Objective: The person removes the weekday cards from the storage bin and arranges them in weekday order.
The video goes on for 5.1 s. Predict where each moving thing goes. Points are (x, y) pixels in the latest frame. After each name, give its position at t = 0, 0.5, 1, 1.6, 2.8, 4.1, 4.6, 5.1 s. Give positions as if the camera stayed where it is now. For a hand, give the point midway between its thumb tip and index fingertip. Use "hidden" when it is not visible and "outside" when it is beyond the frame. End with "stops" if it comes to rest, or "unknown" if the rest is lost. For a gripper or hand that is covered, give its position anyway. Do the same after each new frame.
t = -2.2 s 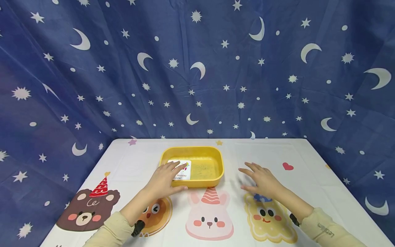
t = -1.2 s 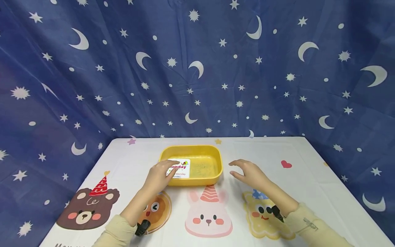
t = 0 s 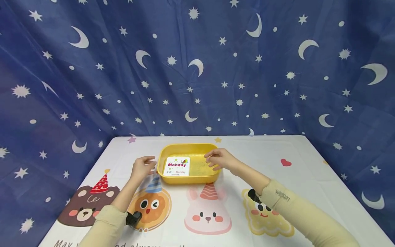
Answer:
right hand: (206, 159) (199, 156) (195, 152) (186, 153) (184, 154) (186, 155) (191, 158) (190, 160)

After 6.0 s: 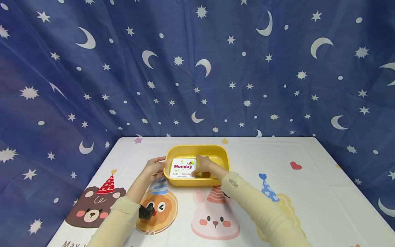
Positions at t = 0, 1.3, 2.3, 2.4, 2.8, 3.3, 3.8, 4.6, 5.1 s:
white Monday flashcard: (183, 168) (186, 166) (191, 160) (192, 160) (198, 160) (215, 166) (234, 168) (252, 163) (245, 158)
right hand: (192, 165) (195, 162) (200, 153) (201, 153) (207, 151) (225, 156) (243, 159) (260, 156) (253, 152)

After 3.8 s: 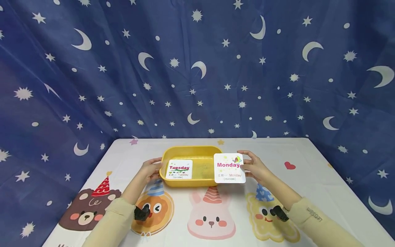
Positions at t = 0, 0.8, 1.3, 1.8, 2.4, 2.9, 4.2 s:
white Monday flashcard: (230, 168) (247, 163) (240, 158) (235, 156) stops
right hand: (238, 159) (255, 156) (248, 152) (243, 150) (241, 153) (240, 155) (242, 150)

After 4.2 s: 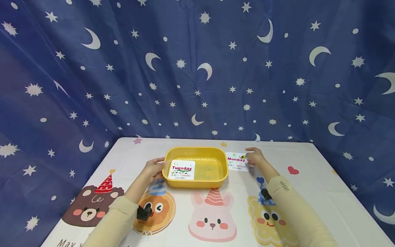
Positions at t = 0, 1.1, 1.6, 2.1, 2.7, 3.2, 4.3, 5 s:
white Tuesday flashcard: (182, 169) (182, 169) (182, 169) (182, 169) (182, 169) (182, 170) (187, 167) (192, 162)
right hand: (246, 153) (215, 149) (197, 159) (194, 161) (189, 163) (189, 168) (196, 161) (199, 154)

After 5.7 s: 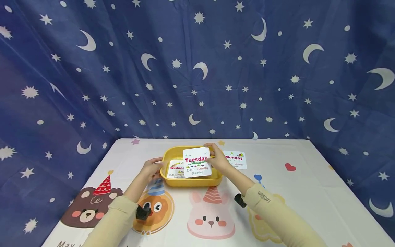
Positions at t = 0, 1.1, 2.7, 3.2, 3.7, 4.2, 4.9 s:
white Tuesday flashcard: (197, 162) (230, 172) (262, 159) (261, 160) stops
right hand: (204, 153) (240, 162) (272, 151) (268, 153) (268, 157) stops

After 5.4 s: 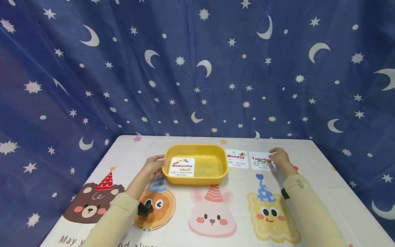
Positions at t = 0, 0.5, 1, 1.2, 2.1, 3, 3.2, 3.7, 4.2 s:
right hand: (271, 155) (265, 151) (259, 147) (254, 147) (225, 148) (205, 151) (201, 153) (194, 159) (191, 162)

